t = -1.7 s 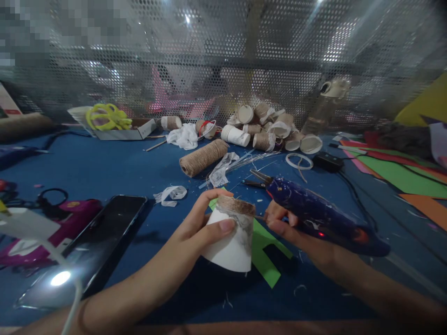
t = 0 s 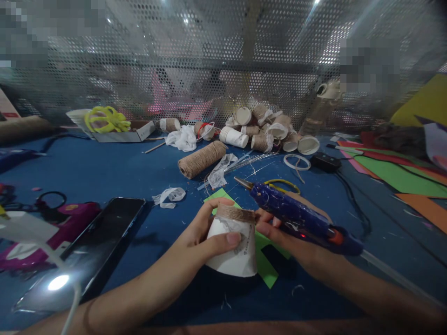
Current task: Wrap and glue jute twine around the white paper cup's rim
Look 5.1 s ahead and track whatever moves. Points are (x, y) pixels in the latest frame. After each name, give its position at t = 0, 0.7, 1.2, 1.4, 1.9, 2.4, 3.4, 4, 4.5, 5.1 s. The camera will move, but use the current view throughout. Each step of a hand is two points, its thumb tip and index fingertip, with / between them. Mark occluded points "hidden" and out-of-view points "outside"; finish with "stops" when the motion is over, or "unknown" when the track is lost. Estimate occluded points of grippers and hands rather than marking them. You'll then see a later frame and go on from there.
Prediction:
white printed paper cup: (233, 242) (234, 244) (230, 241) (229, 239) (232, 243) (215, 222) (211, 216) (214, 227) (215, 227) (217, 224)
blue hot glue gun: (300, 217) (301, 218) (297, 218) (295, 218) (297, 221) (306, 228) (308, 195) (323, 235) stops
jute twine strand: (237, 215) (239, 218) (235, 214) (234, 214) (236, 220) (218, 203) (214, 192) (219, 201) stops
left hand: (243, 230)/(233, 206) (248, 234)/(234, 206) (242, 227)/(233, 203) (242, 225)/(235, 205) (246, 232)/(234, 206) (228, 210)/(221, 190) (213, 202)/(223, 195) (212, 211)/(230, 208) (210, 212)/(228, 206) (215, 213)/(227, 196)
right hand: (254, 226)/(263, 224) (257, 224)/(268, 225) (254, 223)/(264, 224) (254, 226)/(266, 228) (255, 227)/(268, 228) (260, 236)/(277, 237) (276, 199)/(282, 202) (286, 225)/(304, 235) (285, 218)/(309, 233) (287, 219)/(311, 236)

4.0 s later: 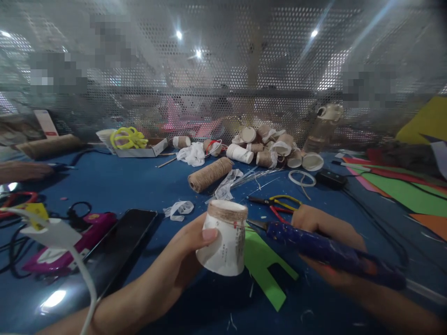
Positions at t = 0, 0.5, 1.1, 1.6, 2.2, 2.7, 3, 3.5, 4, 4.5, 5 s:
white printed paper cup: (223, 238) (224, 239) (226, 236) (226, 235) (225, 234) (224, 233) (224, 232) (222, 231) (221, 230) (220, 228) (232, 242)
blue hot glue gun: (328, 252) (326, 252) (328, 254) (327, 257) (325, 258) (321, 260) (319, 259) (316, 257) (315, 254) (314, 239) (310, 228)
left hand: (222, 224)/(238, 222) (220, 225)/(236, 220) (225, 225)/(234, 210) (229, 226)/(233, 211) (236, 227)/(232, 216) (238, 227)/(229, 218) (238, 228)/(228, 218) (238, 227)/(226, 218) (235, 224)/(224, 214) (228, 218)/(224, 207) (238, 227)/(228, 205)
right hand: (291, 241)/(310, 252) (290, 234)/(315, 250) (293, 235)/(317, 253) (291, 238)/(315, 252) (292, 238)/(313, 255) (291, 238)/(314, 257) (290, 235)/(312, 254) (285, 234)/(306, 252) (286, 237)/(305, 253) (288, 228)/(307, 244) (264, 238)/(269, 229)

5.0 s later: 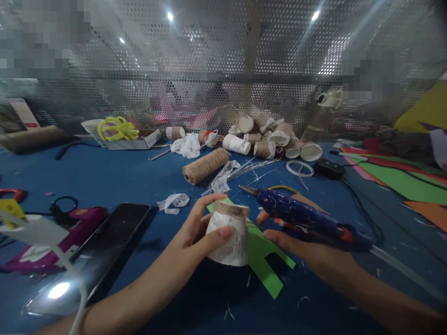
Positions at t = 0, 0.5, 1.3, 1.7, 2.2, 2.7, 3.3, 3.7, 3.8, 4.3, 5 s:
white printed paper cup: (228, 234) (229, 245) (229, 247) (229, 249) (232, 253) (232, 250) (221, 235) (215, 226) stops
blue hot glue gun: (309, 219) (297, 219) (299, 218) (297, 220) (296, 220) (289, 220) (309, 231) (312, 229) (311, 229) (310, 227) (313, 229)
jute twine strand: (232, 210) (236, 221) (235, 221) (236, 222) (239, 225) (239, 224) (222, 219) (217, 207) stops
left hand: (234, 220)/(224, 197) (246, 241)/(230, 211) (244, 241)/(231, 215) (244, 241)/(232, 215) (246, 244)/(236, 216) (246, 242)/(240, 211) (235, 229)/(224, 202) (224, 217)/(220, 194) (222, 217)/(221, 196) (224, 216)/(225, 198) (225, 217)/(223, 200)
right hand: (261, 229)/(266, 220) (257, 233)/(265, 230) (258, 233)/(264, 230) (257, 236)/(262, 232) (255, 235)/(263, 231) (254, 236)/(257, 221) (263, 236)/(279, 239) (278, 227)/(296, 238) (279, 225)/(296, 237) (278, 221)/(299, 235) (277, 224)/(303, 238)

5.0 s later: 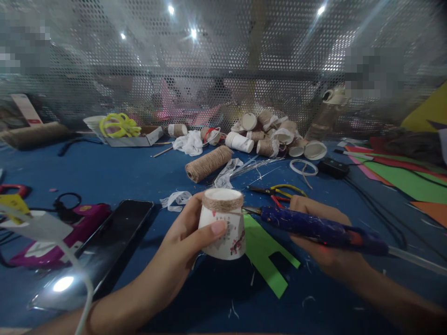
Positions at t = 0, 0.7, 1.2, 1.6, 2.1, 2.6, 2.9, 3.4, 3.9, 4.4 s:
white printed paper cup: (222, 224) (224, 224) (224, 223) (223, 222) (219, 221) (231, 233) (232, 234) (233, 240) (237, 246) (237, 248)
blue hot glue gun: (319, 229) (321, 239) (321, 241) (322, 242) (316, 229) (312, 221) (314, 220) (313, 220) (309, 218) (302, 217)
jute twine strand: (224, 204) (226, 206) (226, 206) (225, 206) (223, 202) (235, 208) (236, 210) (237, 214) (241, 215) (242, 217)
left hand: (230, 215)/(227, 198) (235, 214)/(226, 200) (237, 215)/(227, 201) (237, 216)/(225, 201) (232, 212)/(224, 197) (238, 218)/(225, 194) (241, 219)/(227, 198) (241, 222)/(230, 203) (246, 226)/(237, 208) (250, 228)/(245, 215)
right hand: (282, 223)/(308, 238) (283, 226)/(309, 242) (283, 229)/(312, 244) (285, 227)/(313, 242) (285, 218)/(307, 235) (261, 232)/(271, 218) (264, 229)/(274, 224) (264, 228)/(272, 225) (263, 225)/(270, 224) (259, 227)/(269, 226)

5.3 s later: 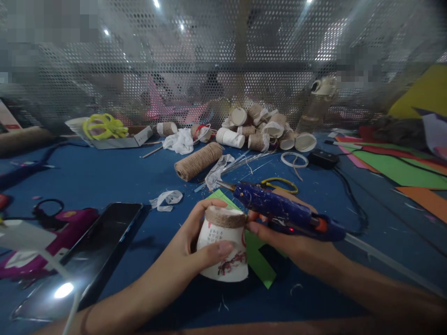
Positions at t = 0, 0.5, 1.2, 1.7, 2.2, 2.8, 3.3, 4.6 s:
white printed paper cup: (223, 245) (219, 239) (203, 224) (204, 227) stops
blue hot glue gun: (285, 210) (283, 218) (305, 221) (306, 219) (307, 221) (308, 223) (309, 224) (311, 235)
jute twine strand: (227, 220) (222, 218) (204, 209) (205, 209) stops
left hand: (239, 238)/(225, 210) (241, 231)/(224, 201) (211, 220)/(208, 195) (208, 221)/(211, 197) (213, 220)/(213, 198) (213, 219)/(215, 199) (213, 219)/(214, 199) (218, 219)/(215, 199)
right hand: (247, 225)/(255, 221) (244, 231)/(254, 226) (269, 221)/(285, 230) (270, 219)/(289, 229) (270, 219)/(290, 230) (269, 220)/(292, 231) (269, 223)/(295, 232) (266, 229)/(296, 237)

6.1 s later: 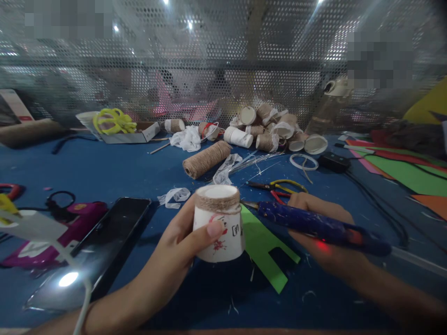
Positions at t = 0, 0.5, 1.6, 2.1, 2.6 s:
white printed paper cup: (219, 223) (229, 237) (222, 229) (223, 233) (225, 239)
blue hot glue gun: (318, 227) (300, 202) (319, 197) (305, 201) (300, 202)
jute twine strand: (219, 203) (233, 215) (229, 205) (230, 205) (232, 208)
left hand: (230, 214)/(227, 195) (242, 230)/(241, 201) (237, 212)/(236, 205) (235, 215)/(239, 207) (238, 220)/(238, 217)
right hand: (284, 219)/(305, 232) (255, 218)/(254, 205) (269, 209)/(275, 210) (260, 214)/(269, 219) (256, 215)/(270, 221)

